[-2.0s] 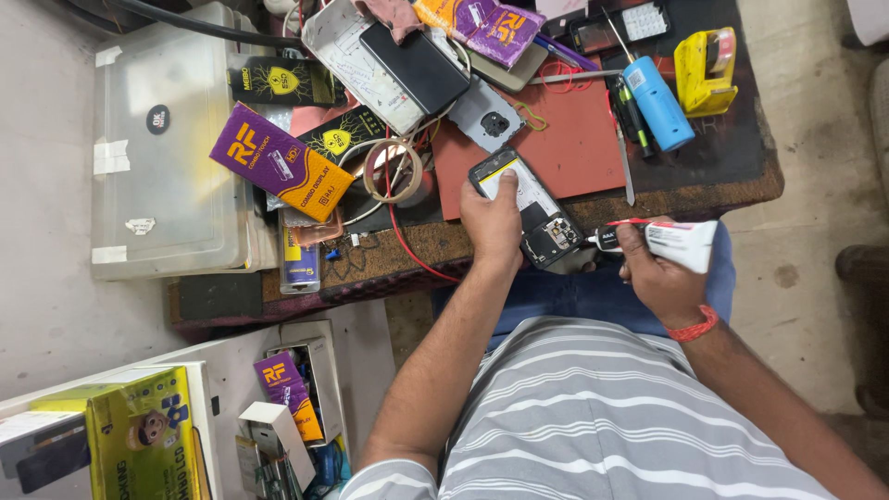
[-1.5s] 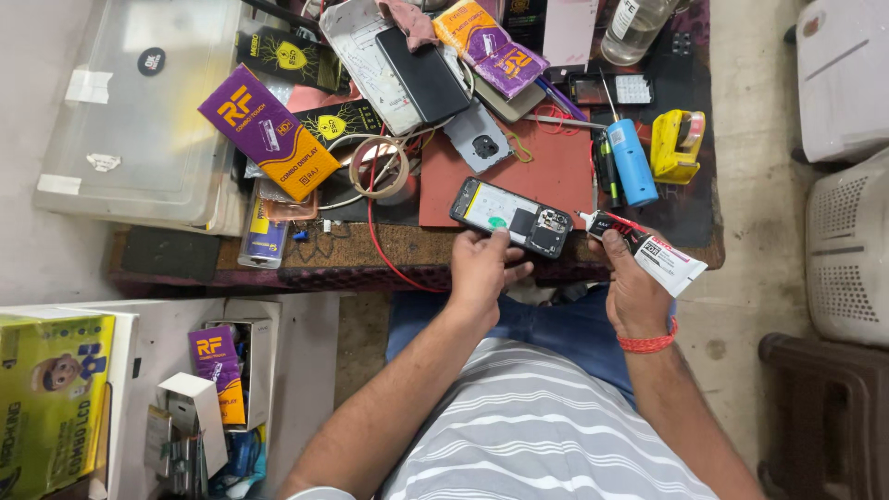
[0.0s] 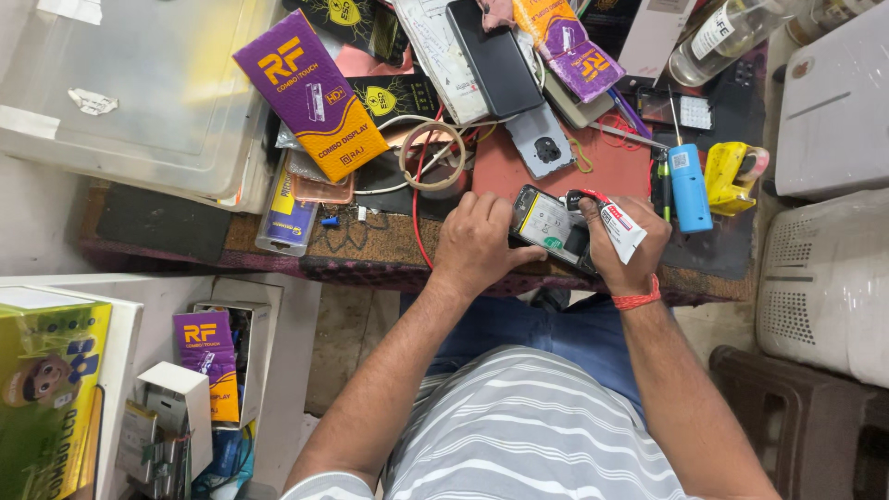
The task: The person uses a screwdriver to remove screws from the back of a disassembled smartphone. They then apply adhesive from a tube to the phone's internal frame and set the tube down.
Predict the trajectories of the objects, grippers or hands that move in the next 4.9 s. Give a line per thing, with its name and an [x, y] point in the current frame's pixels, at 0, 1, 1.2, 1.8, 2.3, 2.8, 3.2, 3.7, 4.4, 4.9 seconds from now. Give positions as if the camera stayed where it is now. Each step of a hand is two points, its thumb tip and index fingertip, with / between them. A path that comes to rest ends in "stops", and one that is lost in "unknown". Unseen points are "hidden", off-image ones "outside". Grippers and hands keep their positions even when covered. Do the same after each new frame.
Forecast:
disassembled smartphone: [553, 226] [573, 242] [573, 241] [578, 245] [579, 247] [583, 242] [591, 228] [585, 225] stops
adhesive tube: [615, 225] [673, 268] [673, 269] [685, 291] [684, 282] [681, 299] [722, 257] [686, 233] [688, 257] [685, 248]
left hand: [538, 256]/[506, 223] [544, 263]/[508, 230] [545, 263]/[509, 233] [548, 268]/[515, 237] [550, 272]/[563, 212] [564, 273]/[565, 190] [570, 276]/[550, 191] [546, 267]/[528, 194] [544, 267]/[527, 200] [541, 267]/[528, 201]
right hand: [582, 202]/[595, 203] [645, 235]/[654, 239] [648, 237]/[658, 241] [663, 258]/[673, 261] [661, 250]/[675, 249] [659, 267]/[671, 268] [687, 225]/[693, 221] [661, 205]/[673, 204] [667, 228]/[678, 229] [666, 221]/[677, 220]

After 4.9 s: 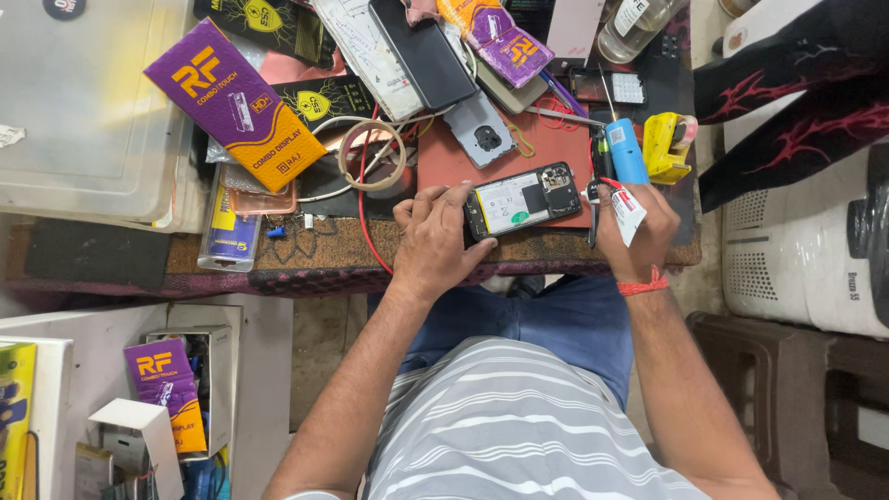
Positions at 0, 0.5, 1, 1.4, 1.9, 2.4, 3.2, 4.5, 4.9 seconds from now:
disassembled smartphone: [522, 201] [523, 201] [539, 210] [549, 209] [547, 206] [544, 205] [541, 202] [541, 193] [539, 185]
adhesive tube: [622, 211] [618, 219] [651, 211] [627, 180] [607, 180] [607, 200] [618, 266] [599, 174] [588, 135]
left hand: [489, 246]/[465, 181] [491, 245]/[465, 184] [545, 286]/[505, 220] [550, 285]/[544, 219] [547, 277]/[541, 217] [548, 275]/[537, 216] [548, 273]/[534, 216] [547, 259]/[535, 203] [544, 253]/[533, 197]
right hand: [601, 187]/[611, 184] [601, 197]/[611, 195] [618, 186]/[616, 182] [590, 158]/[595, 152] [579, 156]/[596, 162] [583, 177]/[598, 186] [599, 242]/[611, 254] [583, 157]/[595, 168] [568, 117]/[583, 130]

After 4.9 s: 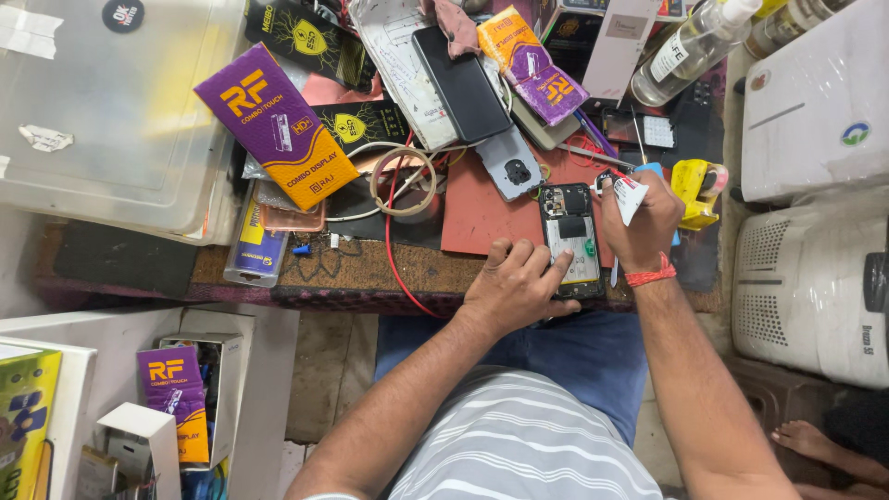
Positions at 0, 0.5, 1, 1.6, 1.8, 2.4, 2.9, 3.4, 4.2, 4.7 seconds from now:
disassembled smartphone: [571, 240] [570, 240] [567, 253] stops
adhesive tube: [625, 196] [627, 197] [637, 280] [628, 343] [615, 347] [597, 339] [601, 341] [609, 341] [602, 345] [597, 342]
left hand: [571, 308]/[564, 252] [569, 309]/[562, 252] [569, 319]/[560, 265] [561, 331]/[558, 269] [560, 335]/[560, 269] [557, 333]/[559, 269] [563, 330]/[536, 282] [563, 328]/[531, 284] [561, 325]/[526, 311] [562, 326]/[526, 313]
right hand: [605, 176]/[620, 191] [605, 181]/[620, 197] [618, 257]/[632, 272] [606, 316]/[618, 328] [593, 319]/[606, 329] [570, 316]/[583, 323] [575, 318]/[589, 325] [580, 316]/[593, 322] [578, 316]/[594, 330] [575, 316]/[591, 331]

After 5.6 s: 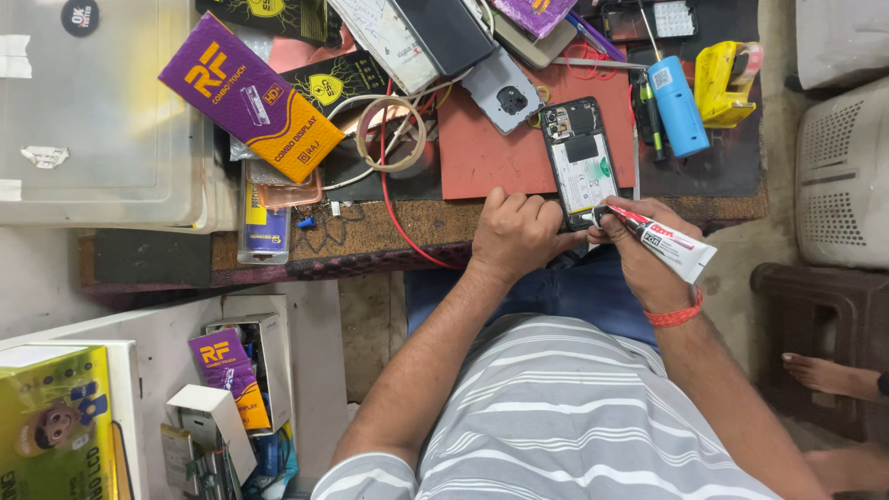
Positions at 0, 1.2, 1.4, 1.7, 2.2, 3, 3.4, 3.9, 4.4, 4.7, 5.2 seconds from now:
adhesive tube: [664, 243] [638, 257] [643, 257] [642, 259] [643, 262] [680, 257] [665, 293] [478, 211] [539, 249] [543, 257] [439, 221]
left hand: [584, 235]/[543, 228] [585, 237]/[543, 226] [585, 236]/[541, 227] [588, 233]/[540, 229] [586, 233]/[538, 229] [584, 235]/[537, 230] [614, 280]/[588, 247] [489, 205]/[474, 174] [545, 282]/[525, 248] [545, 298]/[530, 289] [442, 250]/[432, 249]
right hand: [606, 217]/[607, 202] [590, 224]/[601, 219] [600, 221]/[613, 214] [606, 223]/[618, 216] [600, 222]/[614, 221] [649, 216]/[663, 215] [649, 270]/[660, 242] [603, 263]/[608, 230] [545, 229]/[552, 217] [558, 261]/[544, 226] [522, 244]/[508, 210]

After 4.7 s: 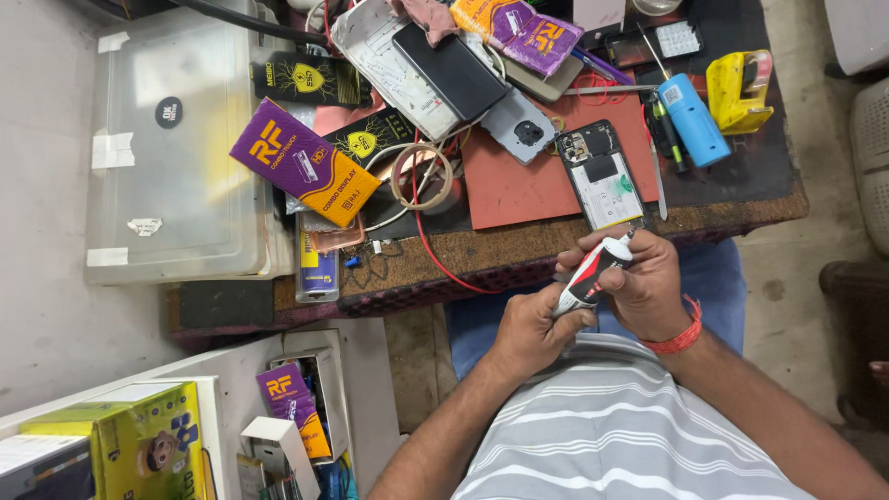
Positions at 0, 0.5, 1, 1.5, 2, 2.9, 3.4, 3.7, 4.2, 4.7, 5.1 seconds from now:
adhesive tube: [590, 275] [489, 250] [431, 206] [432, 210] [393, 215] [398, 206] [403, 213] [411, 215] stops
purple and orange RF display box: [304, 162] [304, 162] [304, 162] [304, 162] [304, 162] [304, 162] [304, 162] [304, 162] [304, 162] [286, 134] [298, 143]
left hand: [597, 314]/[580, 307] [493, 276]/[482, 277] [427, 223]/[379, 224] [423, 236]/[414, 226] [384, 234]/[377, 231] [421, 218]/[385, 219] [440, 220]/[372, 209] [459, 238]/[398, 218] [493, 207]/[481, 206] [336, 159]/[312, 122] [357, 190]/[314, 156]
right hand: [606, 277]/[588, 246] [568, 265]/[551, 234] [680, 253]/[686, 236] [598, 232]/[658, 159] [599, 231]/[645, 181] [674, 245]/[706, 220] [738, 187]/[774, 175] [745, 221]/[756, 220] [688, 254]/[692, 247] [695, 255]/[701, 242] [696, 262]/[698, 251]

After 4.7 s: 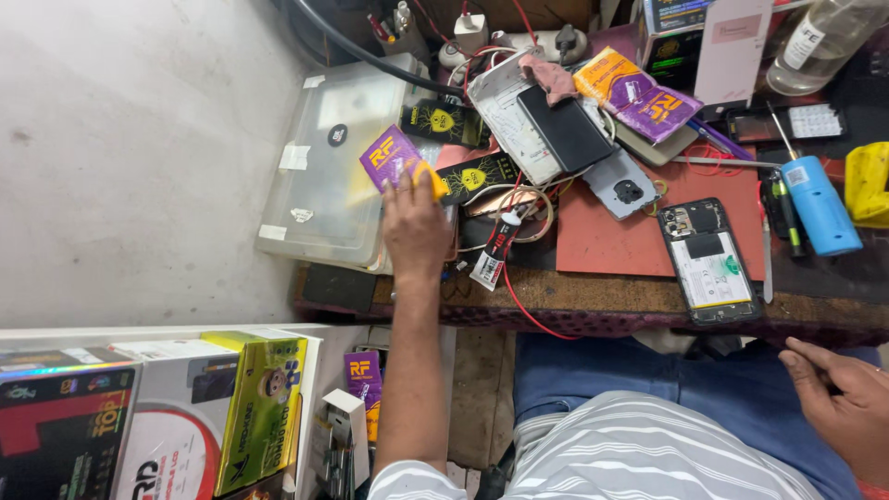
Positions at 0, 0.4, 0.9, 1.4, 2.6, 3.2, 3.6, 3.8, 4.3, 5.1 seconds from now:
purple and orange RF display box: [404, 169] [412, 178] [433, 230] stops
bundle of papers, black phone and pink cloth: [542, 119] [542, 119] [548, 120] [509, 106] [421, 157] [430, 166] stops
worn purple and orange RF packet with phone parts: [636, 94] [636, 94] [636, 94] [636, 94] [612, 97] [673, 91] [688, 86] [690, 83] [708, 87] [730, 95]
left hand: [436, 196]/[423, 165] [445, 223]/[418, 191] [579, 125]/[479, 112] [508, 112]/[501, 107] [463, 164]/[413, 121] [555, 151]/[529, 119] [526, 159]/[502, 125] [518, 158]/[496, 123] [497, 178]/[477, 119] [578, 162]/[565, 151]
right hand: [787, 357]/[798, 344] [790, 365]/[796, 354] [848, 395]/[865, 387] outside [608, 158]/[615, 106] [680, 98]/[673, 74] [706, 82]/[688, 70] [715, 75]/[694, 74] [742, 65]/[714, 68] [793, 74]/[753, 75]

